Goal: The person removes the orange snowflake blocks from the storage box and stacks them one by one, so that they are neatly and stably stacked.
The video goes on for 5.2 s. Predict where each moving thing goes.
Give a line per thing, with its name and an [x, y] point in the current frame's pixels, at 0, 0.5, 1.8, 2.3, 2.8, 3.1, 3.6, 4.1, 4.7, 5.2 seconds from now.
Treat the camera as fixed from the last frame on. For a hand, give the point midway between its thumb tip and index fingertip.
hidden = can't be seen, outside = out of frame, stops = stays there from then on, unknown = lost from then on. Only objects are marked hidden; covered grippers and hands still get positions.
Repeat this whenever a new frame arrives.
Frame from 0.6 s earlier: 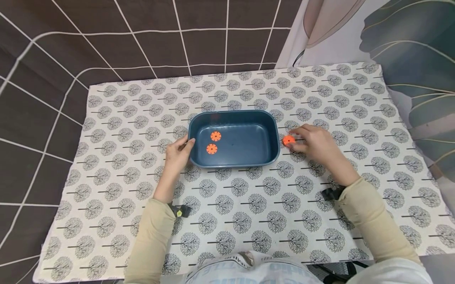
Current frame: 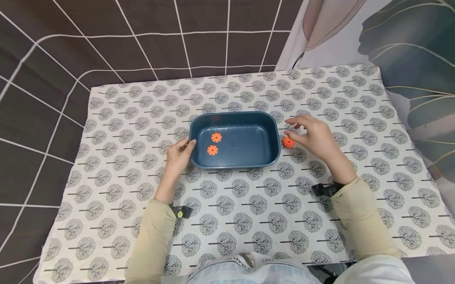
orange snowflake block: [213, 150] [213, 150] [213, 150] [213, 150] [211, 149] [211, 149] [211, 149] [211, 149] [213, 149] [224, 146]
right hand: [289, 128] [259, 126] [208, 150] [209, 149] [210, 149] [211, 150] [211, 150] [211, 152] [215, 152] [222, 148]

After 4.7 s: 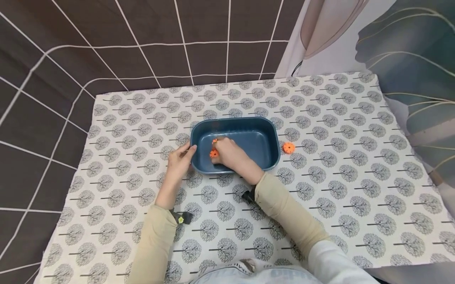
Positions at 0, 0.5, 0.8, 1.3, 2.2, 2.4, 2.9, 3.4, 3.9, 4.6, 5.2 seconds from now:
orange snowflake block: [214, 154] [225, 151] [234, 146] [267, 135] [291, 143] [290, 145] stops
right hand: [216, 157] [223, 153] [233, 147] [267, 135] [291, 145] [290, 146] [290, 149] [289, 149] [291, 144] [273, 129] [236, 135]

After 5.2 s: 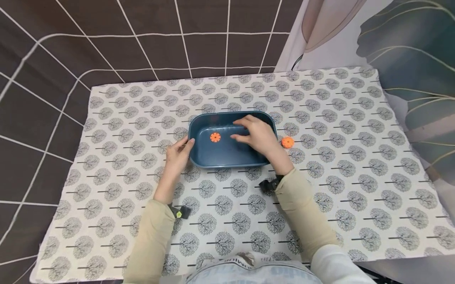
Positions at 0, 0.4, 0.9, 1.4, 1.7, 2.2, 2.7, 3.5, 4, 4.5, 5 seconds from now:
orange snowflake block: [215, 137] [215, 137] [215, 137] [215, 138] [217, 139] [217, 139] [217, 140] [218, 141] [218, 141] [233, 134] [257, 132]
right hand: [235, 130] [218, 134] [214, 137] [216, 138] [218, 138] [218, 139] [220, 143] [220, 143] [222, 145] [232, 134] [257, 133]

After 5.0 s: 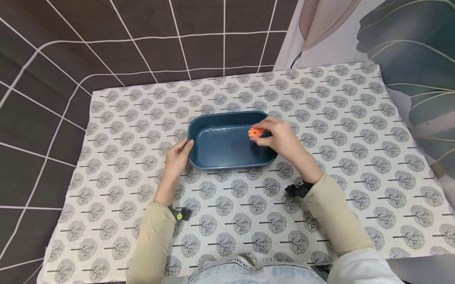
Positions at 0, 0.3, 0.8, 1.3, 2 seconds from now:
orange snowflake block: [255, 133] [273, 131] [290, 135] [290, 138] [289, 139]
right hand: [255, 134] [274, 132] [292, 136] [293, 138] [292, 140]

